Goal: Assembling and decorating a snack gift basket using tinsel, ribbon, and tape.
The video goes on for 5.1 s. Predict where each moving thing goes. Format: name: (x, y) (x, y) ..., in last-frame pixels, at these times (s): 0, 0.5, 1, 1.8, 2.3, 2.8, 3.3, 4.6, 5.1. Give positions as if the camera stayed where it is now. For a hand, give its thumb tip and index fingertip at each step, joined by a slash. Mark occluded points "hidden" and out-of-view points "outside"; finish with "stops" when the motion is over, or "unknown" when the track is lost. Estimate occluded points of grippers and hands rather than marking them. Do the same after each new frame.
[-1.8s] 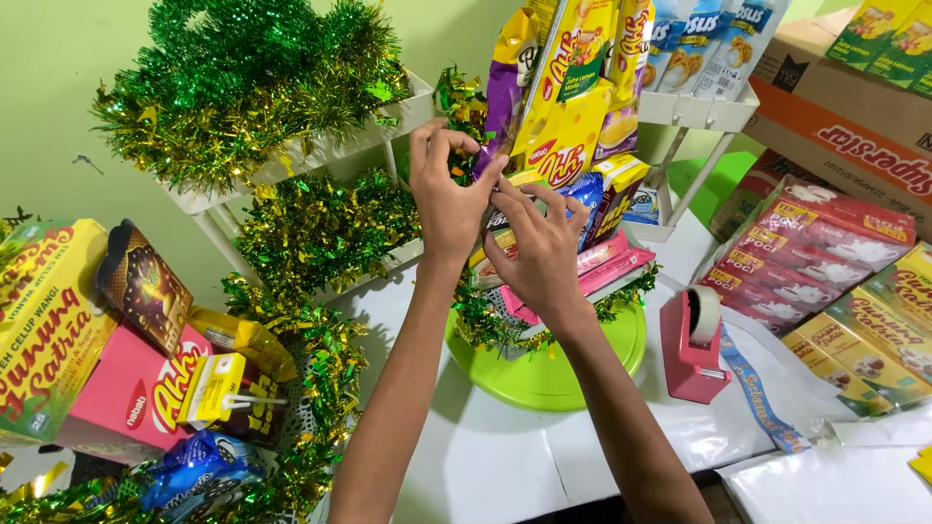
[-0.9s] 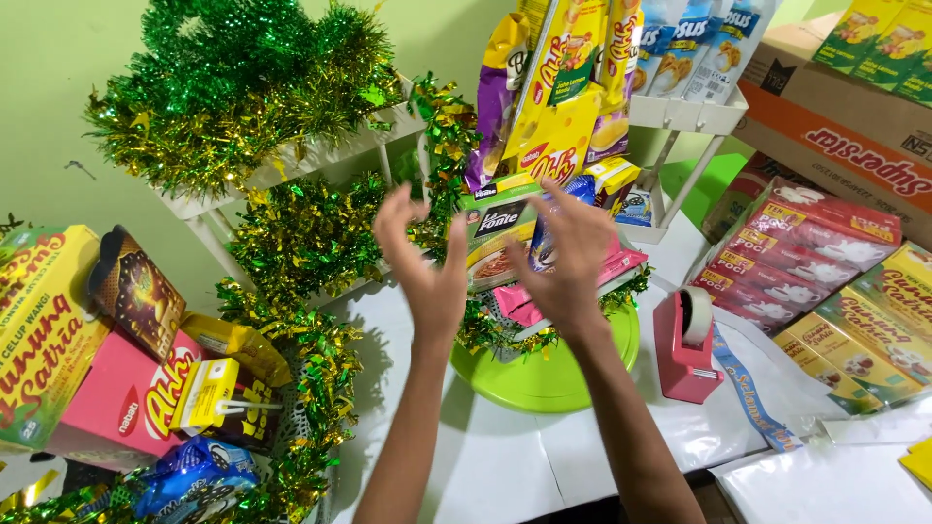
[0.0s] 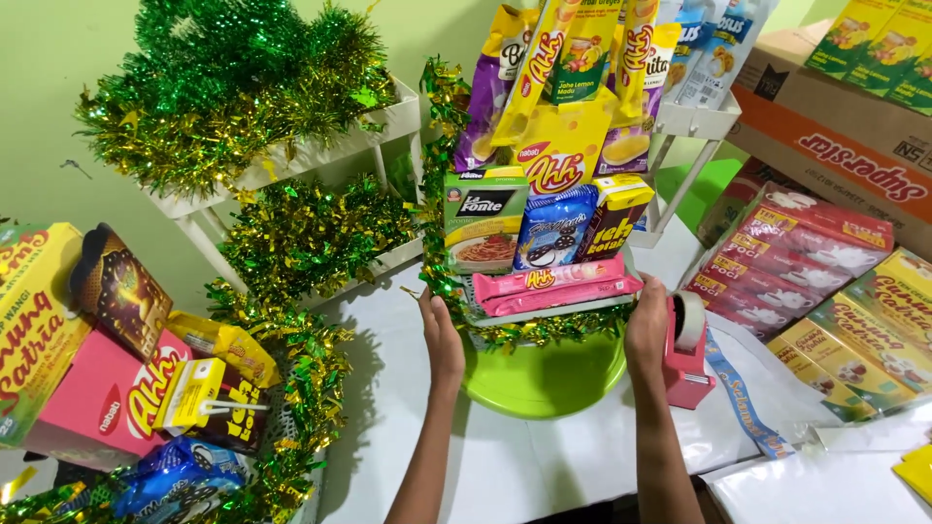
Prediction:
green and gold tinsel garland: (446, 295) (445, 271) (446, 267) stops
purple and yellow Bonita packet: (492, 89) (506, 79) (509, 79) (513, 75) stops
left hand: (431, 299)/(430, 281) (433, 271)/(438, 262) (439, 269)/(433, 263) (471, 26)/(463, 14) (524, 40)/(521, 28) (513, 35)/(520, 30) (511, 30)/(521, 25) (505, 26)/(518, 26) (439, 60)/(449, 47)
right hand: (656, 280)/(635, 273) (648, 310)/(638, 301) (641, 313)/(638, 302) (706, 181)/(710, 167) (677, 150)/(666, 150) (674, 152)/(666, 148) (675, 153)/(665, 152) (679, 151)/(664, 152) (731, 177)/(715, 163)

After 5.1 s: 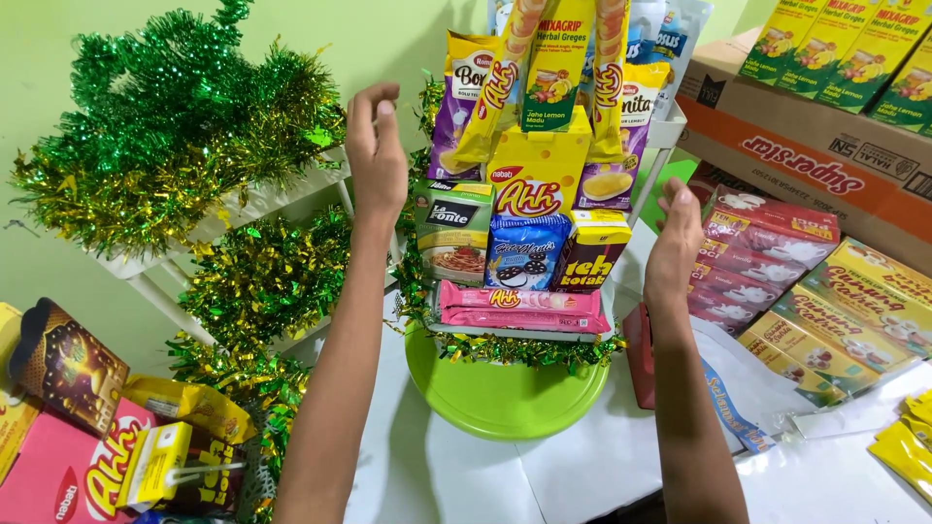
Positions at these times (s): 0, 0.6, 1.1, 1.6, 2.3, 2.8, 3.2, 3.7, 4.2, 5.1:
left hand: (389, 104)/(398, 88) (386, 203)/(392, 181) (412, 212)/(414, 194) (407, 196)/(401, 172) (399, 182)/(400, 171) (426, 197)/(402, 170) (424, 199)/(398, 167) (436, 134)/(426, 105) (463, 118)/(453, 124) (447, 111)/(453, 113)
right hand: (686, 194)/(669, 179) (682, 253)/(660, 235) (676, 268)/(653, 253) (669, 269)/(645, 257) (661, 273)/(639, 264) (659, 280)/(636, 270) (658, 280)/(635, 270) (665, 282)/(644, 274) (698, 283)/(677, 269) (669, 281)/(650, 274)

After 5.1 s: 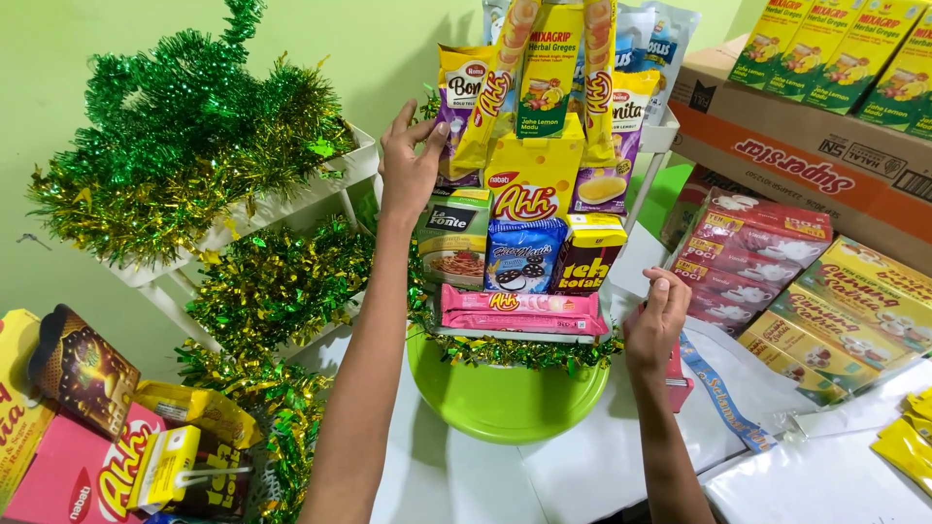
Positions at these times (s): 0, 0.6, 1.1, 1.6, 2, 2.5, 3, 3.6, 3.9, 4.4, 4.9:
snack gift basket: (523, 263) (523, 263) (523, 263) (522, 265) (506, 271) (503, 278) stops
green and gold tinsel garland: (418, 298) (415, 301) (415, 301) (417, 310) (427, 330) (435, 332) (426, 332) (436, 329) (438, 321) (437, 318) (431, 315)
purple and yellow Bonita packet: (462, 115) (461, 117) (461, 117) (455, 125) (436, 155) (445, 168) (439, 171) (444, 173) (440, 176) stops
left hand: (445, 121)/(451, 123) (392, 142)/(394, 119) (387, 312)/(384, 302) (427, 351)/(414, 339) (485, 394)/(457, 376) (510, 412)/(472, 391) (419, 257)/(381, 222) (450, 244)/(431, 226) (438, 256)/(423, 234) (442, 277)/(432, 242) (448, 268)/(436, 240)
right hand: (666, 282)/(647, 275) (682, 288)/(665, 277) (654, 343)/(652, 335) (635, 323)/(626, 306) (649, 313)/(642, 295) (545, 282)/(544, 270) (464, 199)/(419, 192) (455, 180)/(440, 203) (445, 187)/(442, 208) stops

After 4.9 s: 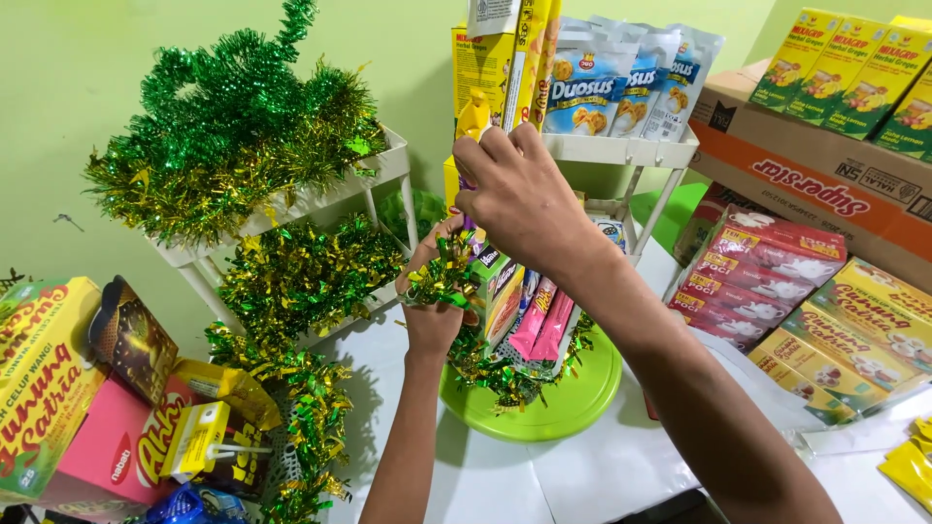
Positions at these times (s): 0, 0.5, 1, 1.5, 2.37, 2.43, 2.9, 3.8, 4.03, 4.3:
green and gold tinsel garland: (454, 303) (453, 302) (450, 304) (448, 305) (440, 340) (440, 340) (430, 367) (443, 357) (433, 341) (425, 324)
purple and yellow Bonita packet: (467, 175) (469, 177) (469, 177) (470, 178) (471, 178) (471, 178) (474, 179) (466, 160) (468, 144) (487, 125)
left hand: (474, 258)/(465, 231) (460, 278)/(456, 264) (449, 279)/(431, 240) (460, 284)/(446, 265) (433, 289)/(431, 247) (434, 288)/(429, 247) (422, 325)/(392, 296) (442, 329)/(403, 336) (432, 306)/(427, 325) (403, 279)/(385, 288)
right hand: (473, 187)/(472, 207) (475, 189)/(472, 207) (476, 187)/(469, 206) (475, 189)/(470, 205) (478, 198)/(472, 205) (480, 198)/(468, 204) (601, 190)/(579, 149) (632, 307)/(617, 296) (655, 324)/(641, 316) (667, 321)/(656, 310)

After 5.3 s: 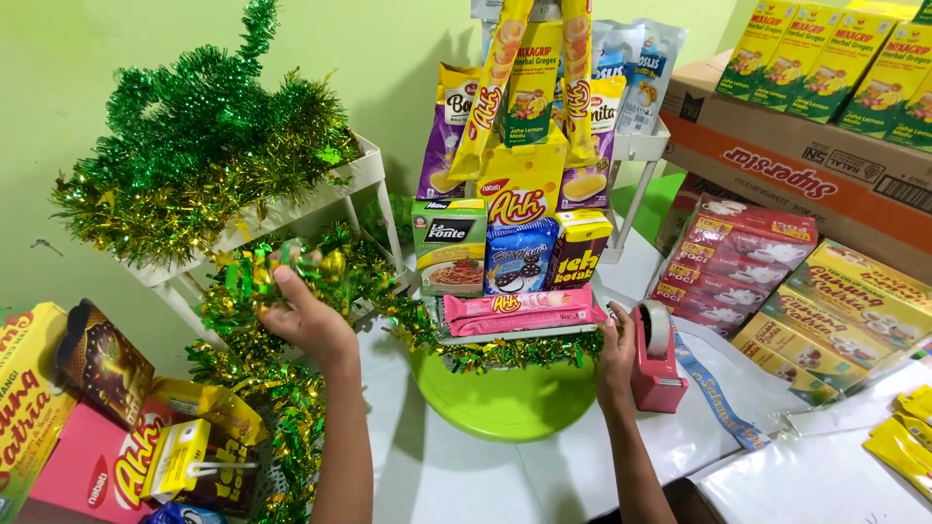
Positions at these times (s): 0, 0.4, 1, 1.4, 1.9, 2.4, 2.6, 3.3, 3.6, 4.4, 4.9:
green and gold tinsel garland: (396, 310) (381, 305) (405, 286) (410, 283) stops
left hand: (283, 264)/(270, 298) (335, 223)/(340, 207) (375, 142)/(373, 159) (379, 145)/(376, 133) (398, 149)/(369, 135) (403, 143)/(398, 146) (413, 149)/(407, 137) (435, 154)/(409, 137) (436, 155)/(410, 140) (438, 145)/(396, 140) (432, 157)/(378, 147)
right hand: (604, 319)/(609, 300) (603, 320)/(607, 301) (647, 306)/(659, 292) (584, 246)/(587, 234) (466, 182)/(483, 169) (461, 167)/(493, 136) (454, 168)/(491, 136) (453, 176)/(477, 139) (453, 178)/(478, 140) (459, 172)/(495, 130) (476, 176)/(506, 142)

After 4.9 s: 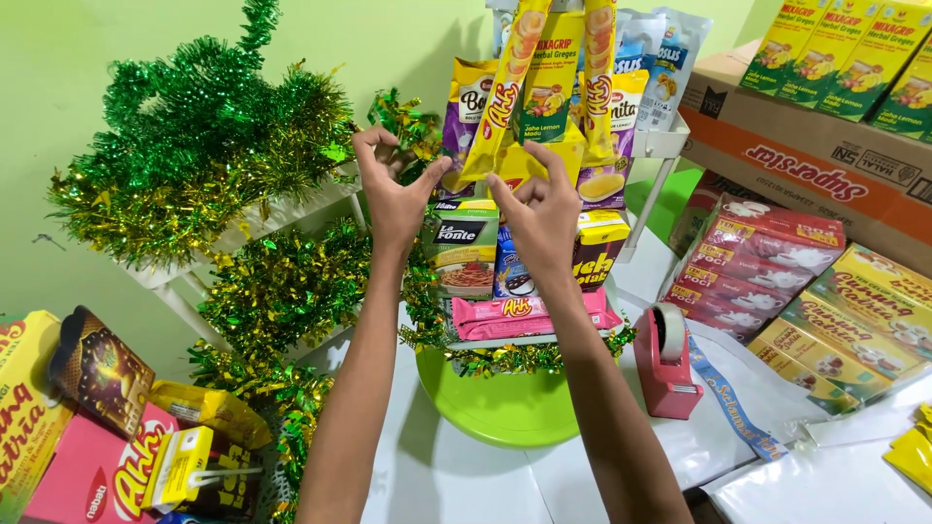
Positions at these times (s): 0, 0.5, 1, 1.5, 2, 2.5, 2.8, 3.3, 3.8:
left hand: (445, 156)/(387, 145) (375, 199)/(363, 190) (369, 339)/(362, 321) (416, 413)/(409, 400) (386, 364)/(373, 349) (485, 84)/(443, 60) (472, 82)/(453, 70) (453, 78)/(445, 72) (457, 82)/(447, 70)
right hand: (491, 177)/(524, 141) (550, 238)/(561, 226) (661, 300)/(656, 300) (668, 369)/(655, 361) (651, 365)/(650, 353) (651, 373)/(656, 358) (640, 371)/(644, 358) (633, 369)/(635, 354) (633, 369)/(630, 355)

